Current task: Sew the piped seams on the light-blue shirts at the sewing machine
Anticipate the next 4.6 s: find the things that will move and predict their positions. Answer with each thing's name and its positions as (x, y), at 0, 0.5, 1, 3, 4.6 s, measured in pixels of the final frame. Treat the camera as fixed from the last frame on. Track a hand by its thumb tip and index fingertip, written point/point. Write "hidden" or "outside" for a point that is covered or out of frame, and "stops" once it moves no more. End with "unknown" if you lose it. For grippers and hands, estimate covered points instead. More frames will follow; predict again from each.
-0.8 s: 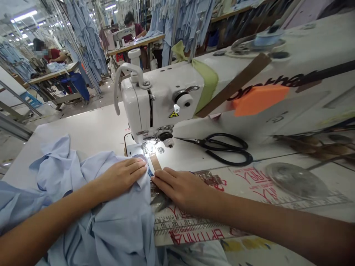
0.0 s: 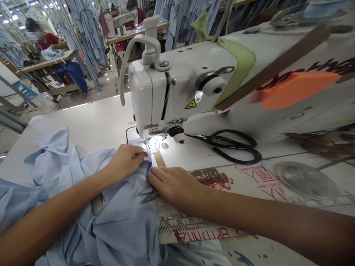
light-blue shirt: (94, 199) (100, 197) (104, 192) outside (132, 249)
small dark thread snips: (152, 195) (164, 174) (167, 169) outside (175, 211)
left hand: (143, 154)/(139, 164) (146, 171)/(156, 167) (144, 169)/(155, 163) (43, 227)/(67, 202) (130, 252)/outside
right hand: (162, 181)/(156, 185) (165, 163)/(152, 158) (167, 157)/(156, 155) (164, 238)/(144, 231) (148, 248)/(168, 231)

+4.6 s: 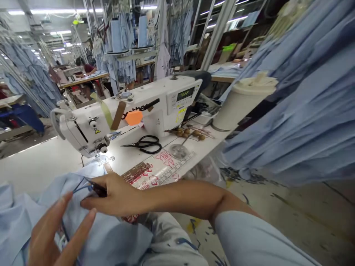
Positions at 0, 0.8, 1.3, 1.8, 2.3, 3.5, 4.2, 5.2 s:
light-blue shirt: (72, 218) (59, 227) (67, 210) (69, 208) (67, 212) (71, 206) (73, 206) (69, 211)
small dark thread snips: (98, 188) (113, 163) (121, 183) (118, 190) (120, 204) hidden (110, 165) (116, 177)
left hand: (78, 232)/(85, 214) (96, 191)/(105, 185) (97, 172)/(102, 166) (100, 174)/(107, 167) (100, 183)/(107, 173) (106, 188)/(111, 182) (106, 181)/(111, 175) (101, 179)/(108, 175)
right hand: (80, 211)/(96, 202) (112, 166)/(105, 162) (115, 179)/(113, 175) (120, 178)/(117, 180) (116, 190)/(120, 196) unknown

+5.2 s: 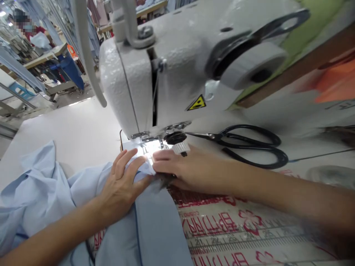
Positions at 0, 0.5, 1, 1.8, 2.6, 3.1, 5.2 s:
light-blue shirt: (97, 214) (98, 213) (98, 217) (101, 201) (101, 195) (99, 199) (95, 211)
small dark thread snips: (164, 180) (168, 186) (166, 190) (162, 175) (160, 175) (163, 172) hidden
left hand: (142, 179)/(153, 175) (145, 183)/(152, 178) (145, 187)/(155, 173) (138, 164)/(145, 160) (138, 164)/(139, 166) (138, 163)/(141, 164) (143, 193)/(150, 184)
right hand: (163, 174)/(159, 173) (168, 175)/(151, 168) (164, 172)/(153, 167) (164, 161)/(155, 160) (168, 165)/(164, 167) (166, 166)/(164, 166) unknown

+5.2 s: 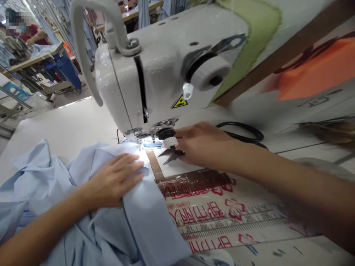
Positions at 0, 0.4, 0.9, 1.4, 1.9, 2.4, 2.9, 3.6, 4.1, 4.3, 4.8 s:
light-blue shirt: (94, 203) (92, 213) (94, 209) (97, 198) (93, 203) (90, 206) (93, 205) (90, 194) (94, 203) (97, 201) (100, 198)
small dark thread snips: hidden (155, 163) (153, 157) (152, 174) (151, 169) (158, 173) (159, 170) (155, 175) (162, 164) (158, 147) (156, 144)
left hand: (138, 186)/(146, 178) (138, 189)/(148, 180) (131, 186)/(143, 181) (135, 185)/(145, 180) (143, 194)/(144, 193) (145, 204)/(144, 205) (147, 211)/(148, 212) (140, 185)/(146, 184) (142, 174)/(146, 154) (142, 172)/(146, 153) (129, 167)/(143, 160)

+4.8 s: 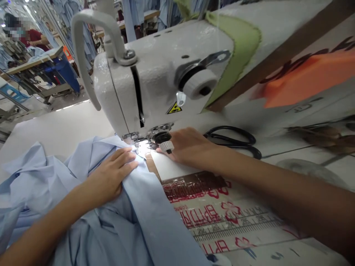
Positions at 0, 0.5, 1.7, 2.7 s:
light-blue shirt: (97, 203) (99, 208) (98, 206) (99, 214)
left hand: (127, 170)/(141, 163) (139, 157)/(141, 157) (137, 160)/(144, 156) (136, 163)/(144, 157)

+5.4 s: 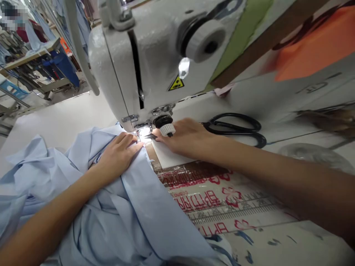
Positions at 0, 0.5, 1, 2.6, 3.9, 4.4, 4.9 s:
light-blue shirt: (100, 196) (107, 195) (103, 196) (102, 200) (97, 194) (99, 198) (90, 195)
left hand: (137, 149)/(145, 145) (138, 149)/(146, 147) (138, 150)/(145, 145) (138, 151)/(144, 149) (140, 151)/(144, 149) (135, 153)/(140, 152) (131, 151)/(137, 150)

